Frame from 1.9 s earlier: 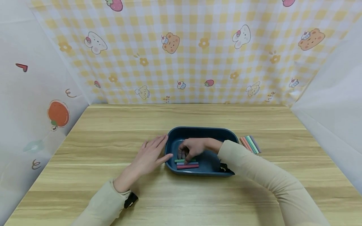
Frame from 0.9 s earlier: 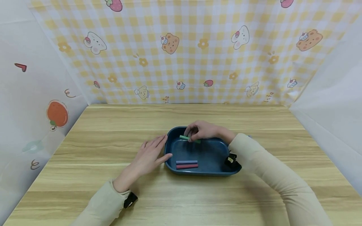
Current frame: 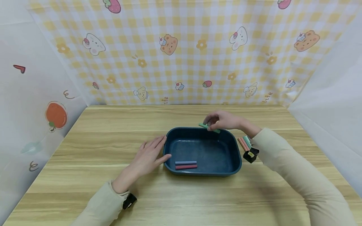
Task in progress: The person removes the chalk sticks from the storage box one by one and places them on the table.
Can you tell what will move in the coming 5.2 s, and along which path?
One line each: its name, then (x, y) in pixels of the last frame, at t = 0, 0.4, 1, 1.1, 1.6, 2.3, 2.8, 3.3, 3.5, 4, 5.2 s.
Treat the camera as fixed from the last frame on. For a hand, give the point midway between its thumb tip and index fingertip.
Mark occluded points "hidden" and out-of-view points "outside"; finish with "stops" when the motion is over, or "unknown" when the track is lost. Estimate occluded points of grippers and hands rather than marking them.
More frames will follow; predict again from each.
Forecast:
green chalk stick: (209, 128) (219, 127) (233, 126) (237, 127) (246, 130) (252, 132) (254, 138) (256, 143) stops
right hand: (204, 127) (215, 126) (228, 125) (232, 125) (242, 127) (250, 130) (251, 136) (253, 140) (254, 141) (254, 141) (241, 117)

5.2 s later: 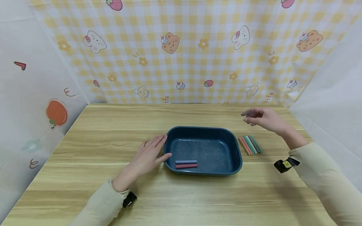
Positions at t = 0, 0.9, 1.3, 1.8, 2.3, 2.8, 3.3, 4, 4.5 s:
right hand: (242, 117) (211, 125) (202, 126) (191, 133) (185, 142) (182, 153) (180, 158) (178, 162) (179, 162)

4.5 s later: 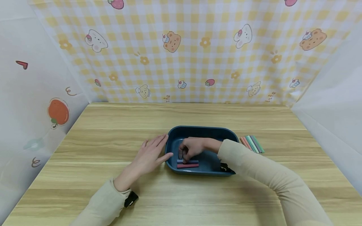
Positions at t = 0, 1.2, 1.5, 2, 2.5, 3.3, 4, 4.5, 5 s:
blue chalk stick: (188, 161) (194, 147) (196, 140) (205, 132) (217, 129) (238, 126) (256, 126) (262, 132) (263, 138)
right hand: (181, 161) (186, 146) (189, 139) (197, 131) (209, 126) (232, 122) (250, 122) (257, 127) (259, 133)

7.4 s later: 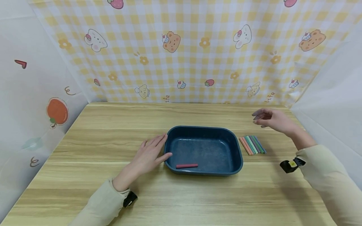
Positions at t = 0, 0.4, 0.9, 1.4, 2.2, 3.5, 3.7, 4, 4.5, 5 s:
red chalk stick: (187, 166) (187, 166) (187, 166) (187, 166) (187, 166) (187, 166) (187, 166) (187, 165) (188, 157) (193, 146)
right hand: (252, 119) (235, 117) (218, 121) (203, 130) (183, 153) (179, 167) (179, 167) (179, 166) (181, 157) (186, 147)

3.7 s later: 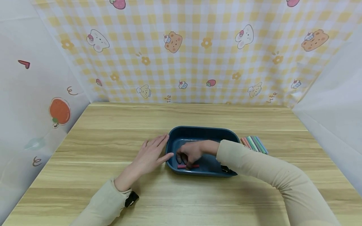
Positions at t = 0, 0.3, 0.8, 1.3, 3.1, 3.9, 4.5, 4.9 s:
red chalk stick: (188, 166) (188, 165) (189, 157) (194, 146) (236, 127) (252, 133) (264, 136) (266, 139)
right hand: (181, 167) (181, 166) (183, 157) (187, 147) (231, 124) (249, 130) (261, 132) (264, 135)

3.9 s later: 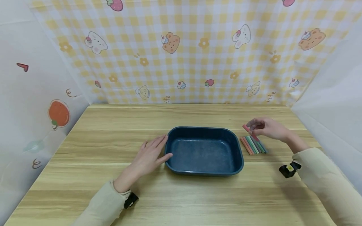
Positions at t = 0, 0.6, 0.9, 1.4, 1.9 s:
red chalk stick: (251, 132) (262, 135) (264, 138) (264, 143) (264, 143)
right hand: (248, 130) (260, 131) (263, 134) (262, 140) (261, 140)

